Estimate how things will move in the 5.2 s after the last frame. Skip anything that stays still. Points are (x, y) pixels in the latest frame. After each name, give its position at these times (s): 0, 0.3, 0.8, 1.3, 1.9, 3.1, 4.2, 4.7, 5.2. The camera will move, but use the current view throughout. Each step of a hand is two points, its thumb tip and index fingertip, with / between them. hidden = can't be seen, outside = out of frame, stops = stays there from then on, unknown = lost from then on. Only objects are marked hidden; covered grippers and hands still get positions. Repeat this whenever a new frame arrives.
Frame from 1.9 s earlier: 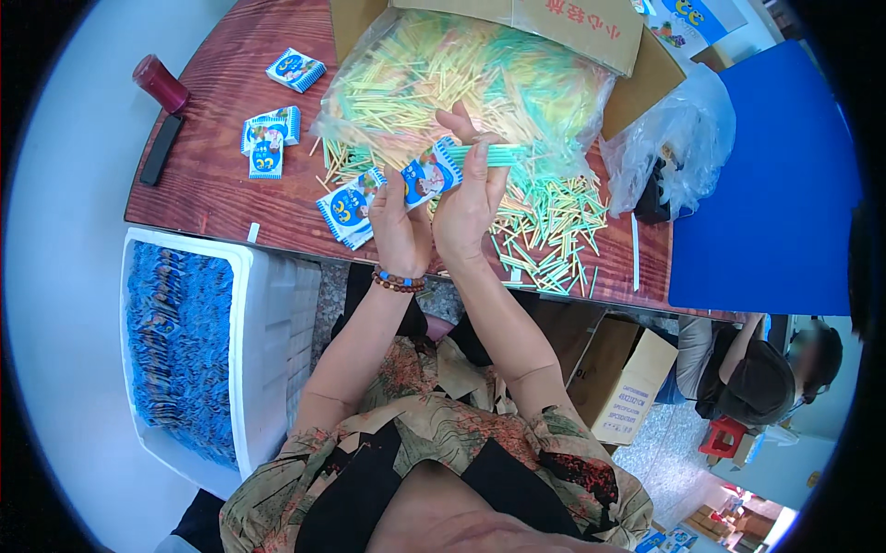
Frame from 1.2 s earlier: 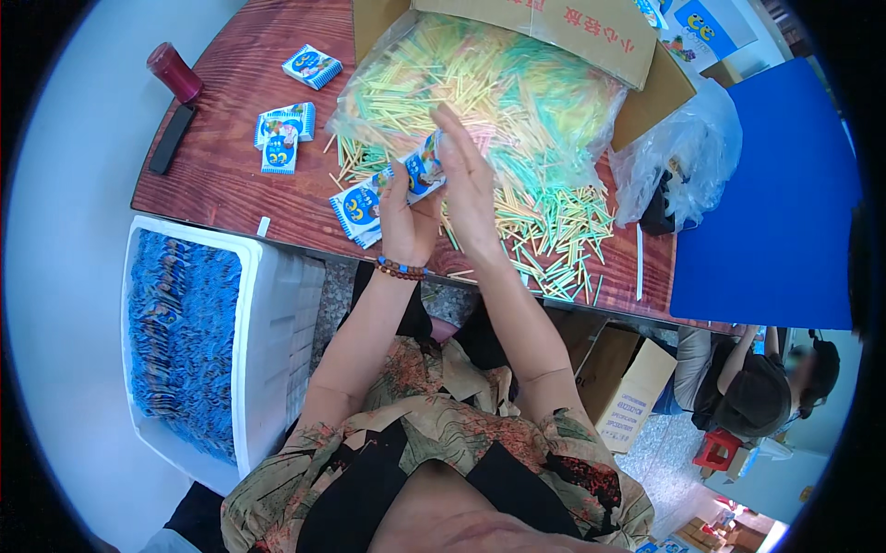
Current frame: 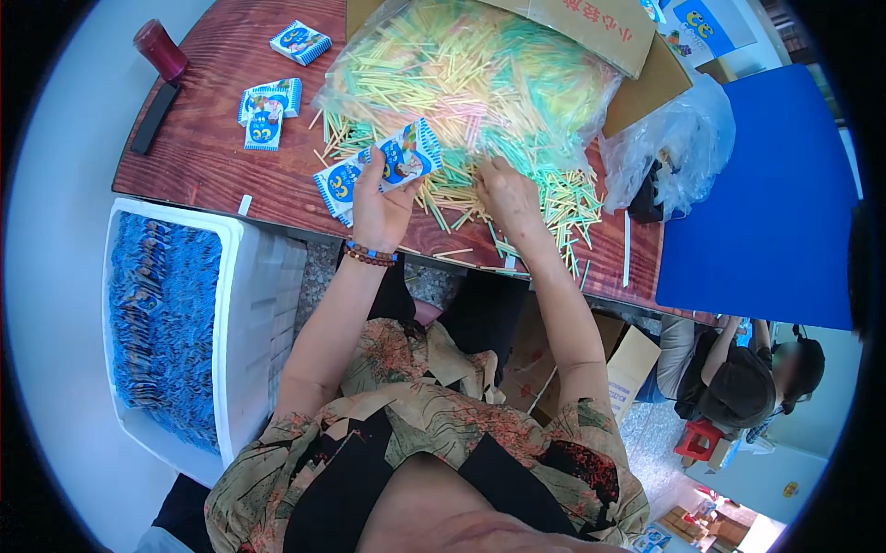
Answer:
blue and white candy packet: (406, 156) (396, 156) (373, 156) (336, 152) (264, 150) (219, 157) (271, 124) stops
blue and white candy packet: (339, 185) (339, 185) (339, 185) (339, 185) (339, 185) (339, 185) (339, 166) (412, 186) (448, 204)
small pinch of candy sticks: hidden (494, 157) (386, 118) (321, 120) hidden hidden hidden hidden hidden
left hand: (371, 151)/(388, 145) (359, 152)/(380, 144) (321, 156)/(346, 146) (277, 162)/(301, 143) (214, 172)/(234, 150) (177, 172)/(186, 157) (303, 157)/(300, 151) (397, 177)/(402, 171) (433, 189)/(437, 182)
right hand: (483, 181)/(487, 176) (479, 160)/(482, 160) (383, 124)/(387, 123) (322, 128)/(323, 123) (236, 153)/(238, 132) (194, 138)/(196, 125) (377, 147)/(377, 136) (436, 187)/(433, 182) (466, 199)/(465, 194)

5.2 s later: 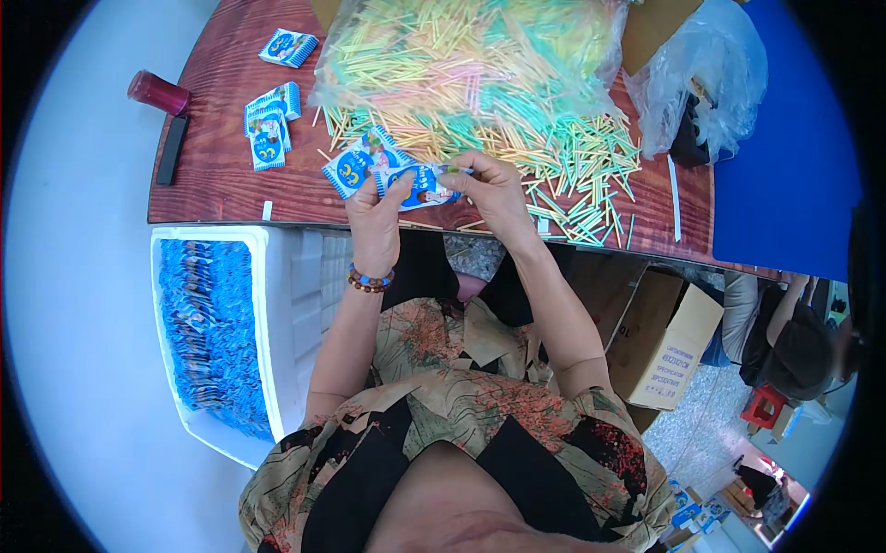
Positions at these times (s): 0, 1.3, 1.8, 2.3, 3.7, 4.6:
blue and white candy packet: (426, 187) (451, 197) (448, 190) (435, 187) (414, 112) (481, 153)
left hand: (403, 175)/(406, 167) (461, 165)/(479, 169) (449, 162)/(469, 175) (417, 166)/(431, 172) (503, 128)/(524, 120) (495, 136)/(519, 138)
right hand: (442, 179)/(441, 173) (501, 219)/(499, 201) (549, 146)/(552, 137) (523, 128)/(530, 120) (566, 121)/(559, 98) (636, 132)/(617, 113)

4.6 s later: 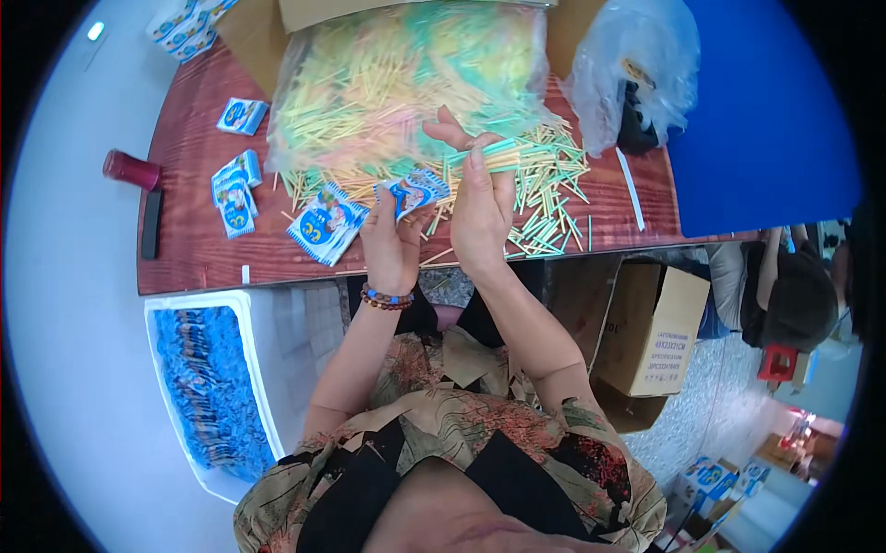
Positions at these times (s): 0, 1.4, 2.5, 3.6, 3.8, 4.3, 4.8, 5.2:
blue and white candy packet: (414, 192) (333, 188) (353, 194) (330, 194) (305, 203) (259, 216) (238, 236) (229, 242)
small pinch of candy sticks: hidden hidden (402, 165) (243, 208) hidden hidden hidden hidden
left hand: (386, 190)/(410, 183) (286, 211)/(301, 198) (298, 216)/(312, 208) (246, 242)/(259, 222) (226, 251)/(237, 228) (187, 279)/(188, 261) (176, 298)/(176, 289) (185, 293)/(175, 290)
right hand: (486, 151)/(464, 139) (382, 150)/(382, 152) (406, 172)/(409, 166) (244, 208)/(240, 196) (214, 228)/(204, 205) (179, 284)/(163, 238) (167, 282)/(170, 274) (172, 264)/(172, 244)

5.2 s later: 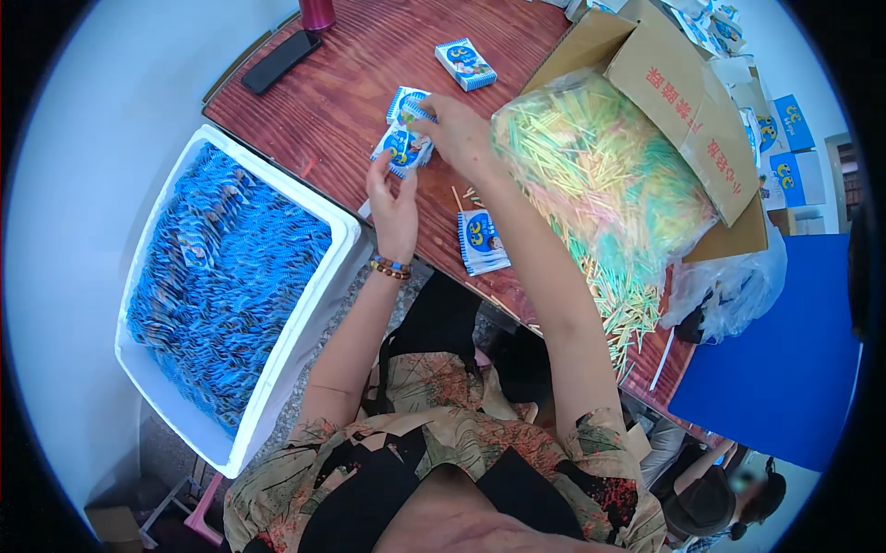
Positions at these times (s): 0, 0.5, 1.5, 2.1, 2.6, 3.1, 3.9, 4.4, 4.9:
blue and white candy packet: (480, 238) (489, 217) (540, 263) (561, 279) (554, 288) (556, 287) (577, 264) (585, 258) (580, 255)
left hand: (404, 168)/(380, 149) (489, 208)/(472, 198) (573, 266)/(576, 264) (592, 275)/(598, 277) (592, 284)/(596, 286) (589, 283)/(594, 283) (603, 270)/(610, 276) (611, 262)/(619, 269) (602, 257)/(611, 261)
right hand: (415, 125)/(426, 107) (537, 218)/(538, 208) (598, 287)/(594, 282) (612, 324)/(622, 307) (646, 302)/(647, 294) (628, 282)/(634, 278) (680, 278)/(661, 281) (691, 289)/(686, 279) (676, 282)/(671, 269)

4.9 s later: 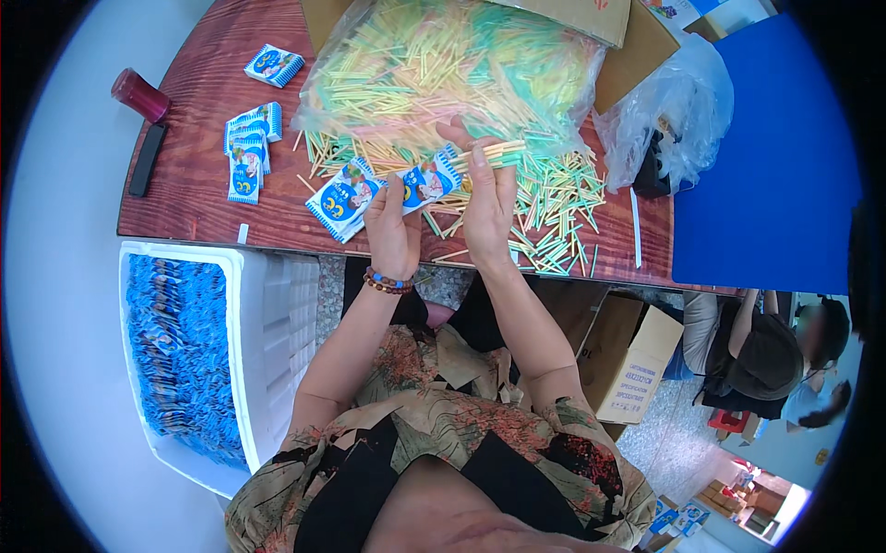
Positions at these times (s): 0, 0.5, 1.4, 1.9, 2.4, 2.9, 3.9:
blue and white candy packet: (428, 182) (441, 168) (412, 166) (418, 174) (393, 164) (349, 159) (235, 196)
small pinch of candy sticks: hidden hidden hidden (479, 144) (396, 143) hidden hidden
left hand: (391, 179)/(407, 177) (399, 169)/(419, 165) (374, 172)/(395, 172) (371, 177)/(386, 178) (341, 175)/(357, 164) (268, 190)/(287, 164) (178, 255)/(169, 245)
right hand: (480, 153)/(464, 139) (482, 145)/(463, 116) (475, 189)/(482, 184) (489, 143)/(488, 141) (404, 162)/(401, 147) (321, 170)/(324, 117) (189, 200)/(192, 175)

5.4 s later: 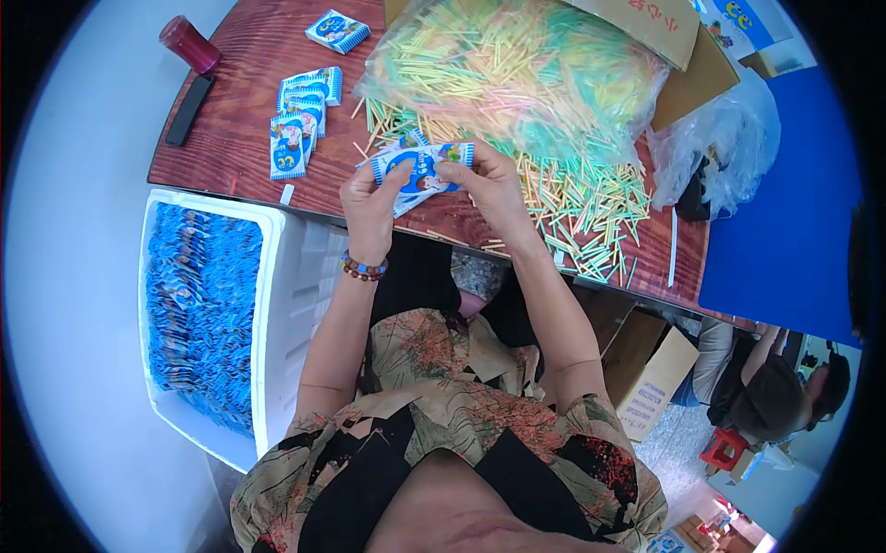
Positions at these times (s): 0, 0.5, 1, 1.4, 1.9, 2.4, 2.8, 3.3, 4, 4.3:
blue and white candy packet: (422, 169) (450, 189) (461, 190) (475, 202) (467, 195) (443, 184) (446, 184) (445, 186) (465, 177) (489, 174)
left hand: (406, 167)/(407, 157) (446, 179)/(449, 172) (452, 174)/(461, 175) (478, 174)/(493, 181) (468, 174)/(485, 182) (429, 171)/(445, 171) (425, 172)/(439, 173) (423, 179)/(437, 175) (448, 170)/(462, 172) (475, 167)/(487, 181)
right hand: (441, 167)/(439, 164) (484, 183)/(480, 178) (528, 178)/(519, 176) (519, 229)/(521, 208) (601, 195)/(601, 190) (524, 204)/(533, 181) (519, 191)/(525, 175) (525, 192)/(527, 183) (559, 173)/(556, 173) (576, 154)/(559, 154)

